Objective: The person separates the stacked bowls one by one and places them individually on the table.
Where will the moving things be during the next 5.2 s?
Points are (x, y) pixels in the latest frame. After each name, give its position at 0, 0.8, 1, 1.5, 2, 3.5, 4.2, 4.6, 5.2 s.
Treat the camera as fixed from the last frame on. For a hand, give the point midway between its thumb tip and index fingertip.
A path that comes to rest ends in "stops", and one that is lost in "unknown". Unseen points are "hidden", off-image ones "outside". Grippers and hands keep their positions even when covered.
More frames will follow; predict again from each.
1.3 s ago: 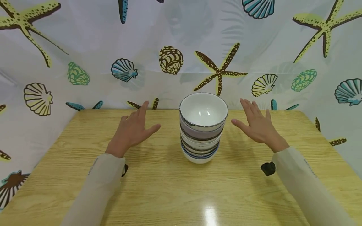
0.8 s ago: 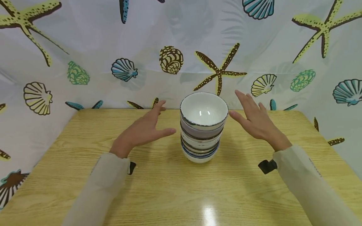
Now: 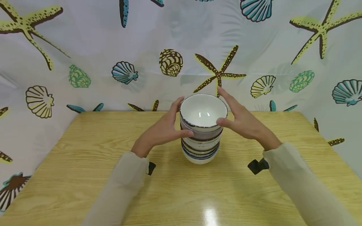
white bowl with blue speckled rim: (204, 112) (204, 112) (204, 112) (203, 113) (206, 109) (245, 101) (252, 117) (250, 127) (246, 138)
right hand: (205, 103) (195, 111) (195, 110) (195, 112) (196, 108) (233, 100) (240, 115) (238, 124) (234, 134)

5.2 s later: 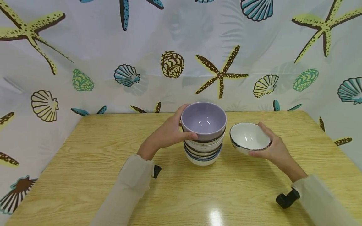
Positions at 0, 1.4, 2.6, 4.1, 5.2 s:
white bowl with blue speckled rim: (250, 138) (245, 147) (247, 148) (245, 148) (243, 150)
left hand: (184, 117) (183, 117) (184, 121) (186, 124) (186, 125)
right hand: (237, 134) (232, 142) (234, 144) (232, 144) (230, 131)

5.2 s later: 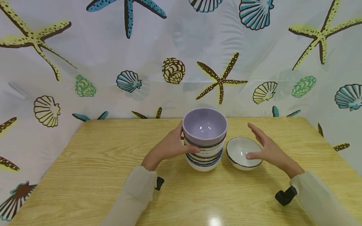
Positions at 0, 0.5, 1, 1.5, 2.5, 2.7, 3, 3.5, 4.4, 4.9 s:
purple bowl: (205, 126) (205, 126) (205, 126) (205, 126) (205, 125) (205, 126) (204, 126) (205, 126) (205, 124) (209, 119)
right hand: (230, 136) (225, 132) (214, 129) (205, 119) (196, 122) (196, 122) (196, 123) (196, 124) (198, 122) (201, 117)

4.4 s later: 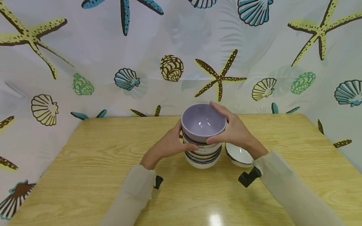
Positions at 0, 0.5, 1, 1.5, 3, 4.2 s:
purple bowl: (204, 122) (208, 117) (216, 112) (230, 111) (279, 132) (283, 149)
right hand: (197, 119) (200, 115) (208, 111) (220, 110) (265, 129) (268, 143)

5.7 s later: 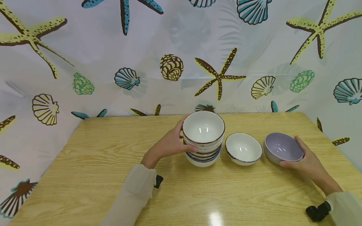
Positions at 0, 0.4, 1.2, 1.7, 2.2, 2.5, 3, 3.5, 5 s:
right hand: (268, 144) (270, 142) (263, 130) (244, 125) (225, 119) (215, 119) (202, 120) (195, 123) (193, 125)

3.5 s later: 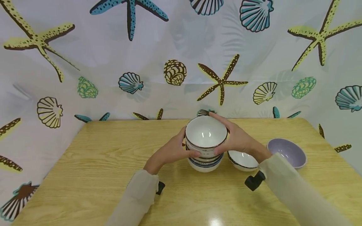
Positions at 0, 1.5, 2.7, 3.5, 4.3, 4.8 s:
white bowl with brown rim: (206, 134) (206, 134) (212, 125) (227, 119) (254, 120) (272, 125)
right hand: (198, 128) (196, 129) (202, 122) (216, 116) (241, 118) (257, 122)

